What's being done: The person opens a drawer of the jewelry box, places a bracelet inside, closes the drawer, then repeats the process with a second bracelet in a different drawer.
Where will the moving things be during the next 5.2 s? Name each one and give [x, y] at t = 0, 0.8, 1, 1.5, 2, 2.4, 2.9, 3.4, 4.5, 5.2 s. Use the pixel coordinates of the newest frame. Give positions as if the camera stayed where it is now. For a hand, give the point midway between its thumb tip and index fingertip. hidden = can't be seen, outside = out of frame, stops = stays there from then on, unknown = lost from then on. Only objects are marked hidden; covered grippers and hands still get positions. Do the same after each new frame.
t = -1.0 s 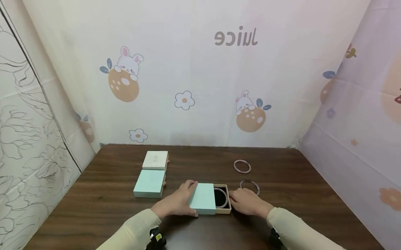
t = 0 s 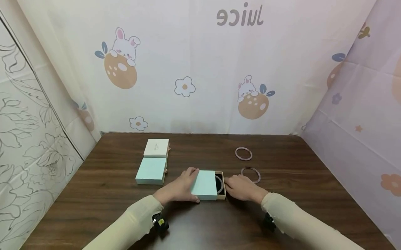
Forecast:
right hand: [232, 188] [230, 188] [230, 188] [229, 188] [228, 189] [225, 189] [222, 187] [224, 188] [219, 179] [219, 181]

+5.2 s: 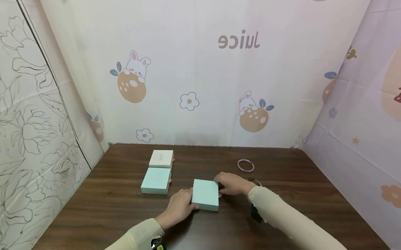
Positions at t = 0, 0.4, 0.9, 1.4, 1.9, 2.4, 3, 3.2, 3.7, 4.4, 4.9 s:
mint green jewelry box: [206, 194] [206, 196] [209, 192] [211, 181] [211, 173] [209, 164] [210, 153] [209, 150] [208, 146] [209, 150] [208, 151]
left hand: [203, 202] [205, 203] [204, 195] [203, 177] [203, 165] [202, 157] [204, 149] [204, 148] [205, 142] [204, 147] [204, 147]
right hand: [222, 190] [224, 193] [229, 194] [232, 190] [232, 185] [227, 177] [226, 165] [225, 161] [223, 156] [223, 159] [223, 160]

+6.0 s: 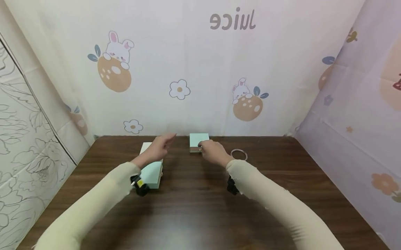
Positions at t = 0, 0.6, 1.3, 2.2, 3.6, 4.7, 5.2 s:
light blue jewelry box: [152, 175] [152, 175] [152, 175] [145, 175] [174, 172] [194, 180] [193, 181]
left hand: [177, 140] [153, 163] [142, 175] [146, 173] [173, 170] [193, 178] [192, 180]
right hand: [205, 149] [185, 163] [167, 174] [163, 178] [190, 172] [209, 181] [210, 182]

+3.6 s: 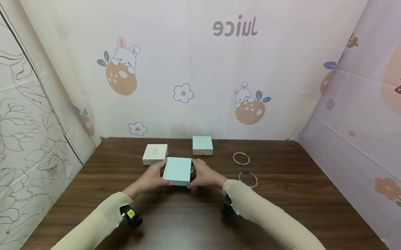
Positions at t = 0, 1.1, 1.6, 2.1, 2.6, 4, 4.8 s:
light blue jewelry box: [177, 171] [196, 180] stops
left hand: [176, 171] [195, 179] stops
right hand: [193, 173] [211, 182] [212, 183] [212, 183] [216, 181] [218, 184] [219, 184]

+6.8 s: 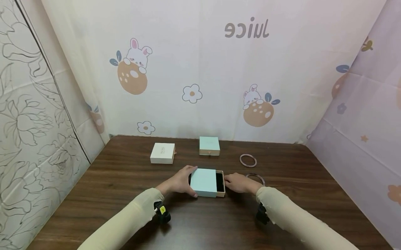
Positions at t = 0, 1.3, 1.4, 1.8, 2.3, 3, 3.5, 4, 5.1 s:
right hand: [229, 184] [232, 183] [232, 184] [234, 184] [235, 185] [238, 186] stops

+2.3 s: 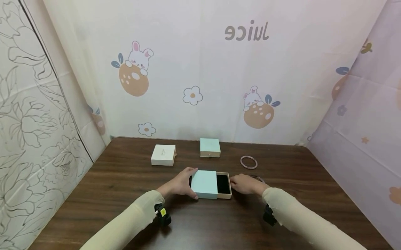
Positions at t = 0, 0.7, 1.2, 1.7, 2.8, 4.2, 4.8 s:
right hand: [235, 186] [239, 187] [241, 187] [241, 187] [241, 187] [271, 183] [272, 184]

